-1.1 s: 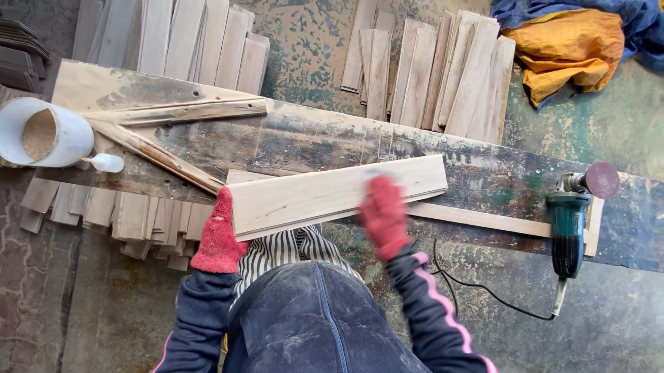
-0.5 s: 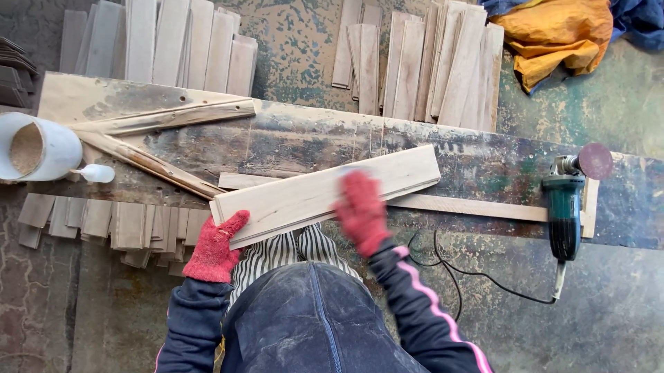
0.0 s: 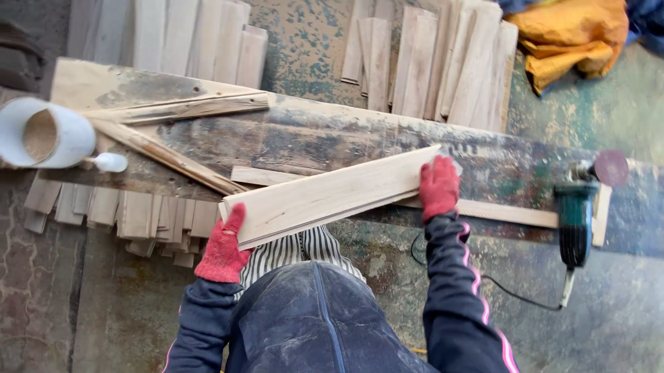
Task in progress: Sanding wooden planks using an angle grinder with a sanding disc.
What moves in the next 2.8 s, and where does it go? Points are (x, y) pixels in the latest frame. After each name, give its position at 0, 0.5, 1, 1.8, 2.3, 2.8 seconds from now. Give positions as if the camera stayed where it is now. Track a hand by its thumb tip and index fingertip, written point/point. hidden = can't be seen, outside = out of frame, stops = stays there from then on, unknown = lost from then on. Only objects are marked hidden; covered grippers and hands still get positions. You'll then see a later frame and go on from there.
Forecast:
light wooden plank with grooved edge: (332, 196) (349, 202) (329, 212) (295, 220) (278, 219) (294, 203)
small grey sandpaper piece: (448, 163) (274, 212) (255, 230) (321, 188) (296, 213) (311, 176)
left hand: (239, 199)/(244, 202) (245, 221)/(263, 215) (230, 223)/(256, 217) (217, 274)/(184, 246) (199, 259)/(183, 257) (173, 225)/(190, 234)
right hand: (421, 168)/(432, 156) (286, 246)/(273, 219) (259, 264)/(249, 238) (318, 215)/(315, 193) (283, 255)/(284, 218) (289, 212)/(295, 181)

